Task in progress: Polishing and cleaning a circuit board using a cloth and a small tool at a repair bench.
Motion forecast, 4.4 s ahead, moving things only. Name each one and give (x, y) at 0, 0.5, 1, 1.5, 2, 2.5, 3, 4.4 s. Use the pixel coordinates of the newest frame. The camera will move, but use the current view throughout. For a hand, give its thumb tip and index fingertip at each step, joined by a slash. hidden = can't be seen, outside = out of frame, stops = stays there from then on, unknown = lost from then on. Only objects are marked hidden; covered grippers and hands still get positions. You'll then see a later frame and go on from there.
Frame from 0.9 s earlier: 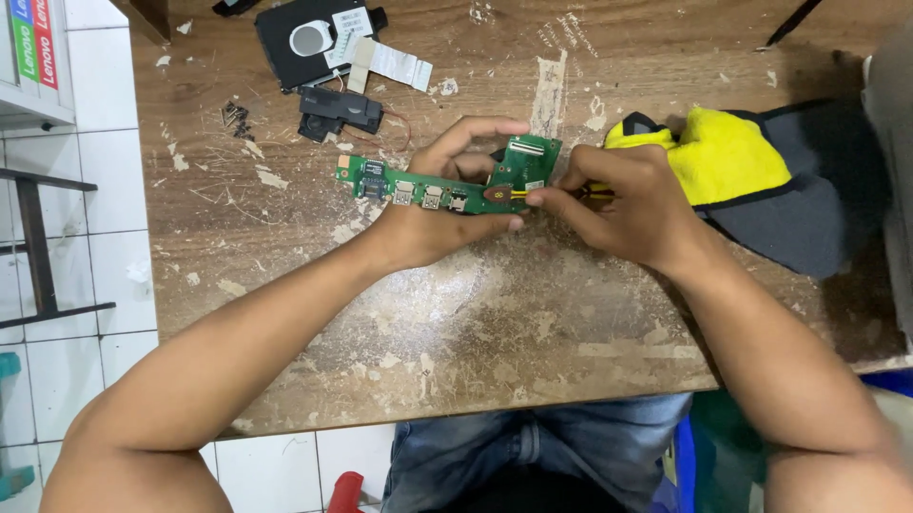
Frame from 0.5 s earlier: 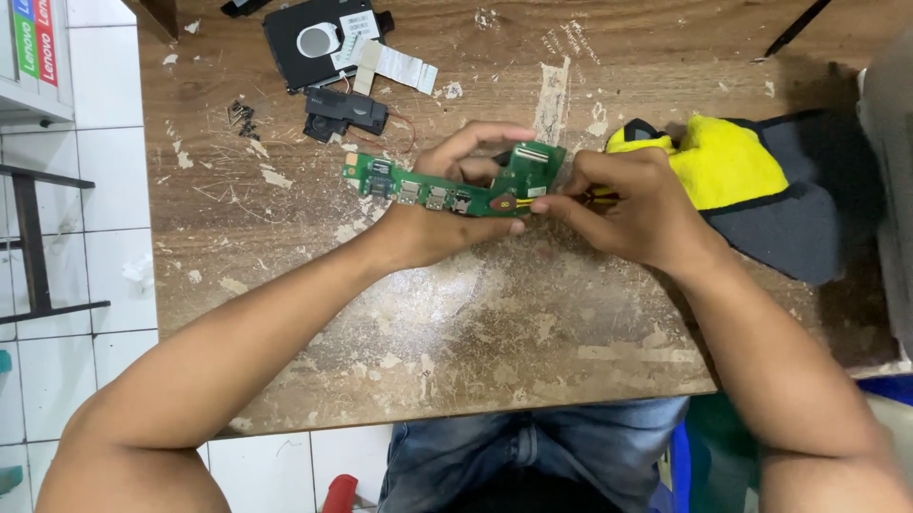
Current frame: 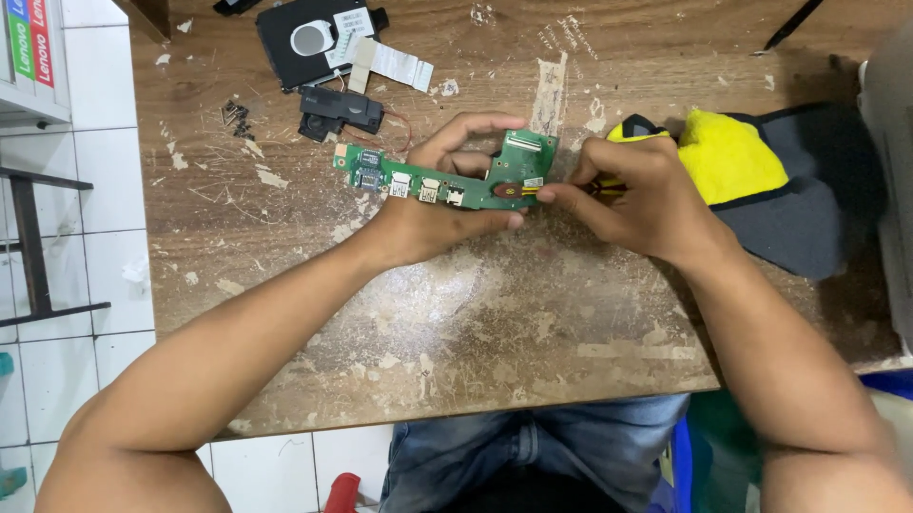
left hand: (529, 227)/(524, 119) (525, 214)/(515, 108) (525, 212)/(517, 103) (528, 219)/(520, 110) (532, 221)/(527, 115) (531, 224)/(526, 121) (525, 203)/(510, 96) (524, 206)/(507, 103)
right hand: (542, 190)/(582, 192) (550, 188)/(592, 188) (547, 192)/(585, 190) (538, 200)/(576, 199) (529, 198)/(563, 199) (537, 178)/(577, 184) stops

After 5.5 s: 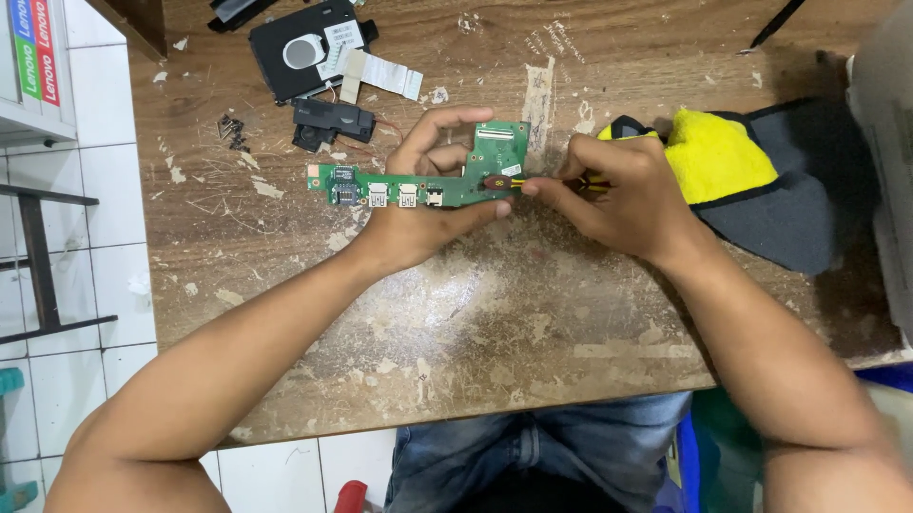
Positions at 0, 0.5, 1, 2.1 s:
green circuit board: (435, 188) (445, 198) (440, 195) (451, 199)
left hand: (512, 209)/(492, 108) (522, 222)/(509, 121) (519, 220)/(504, 114) (523, 229)/(516, 139)
right hand: (525, 184)/(568, 185) (517, 192)/(557, 197) (520, 189)/(559, 191) (521, 203)/(551, 197)

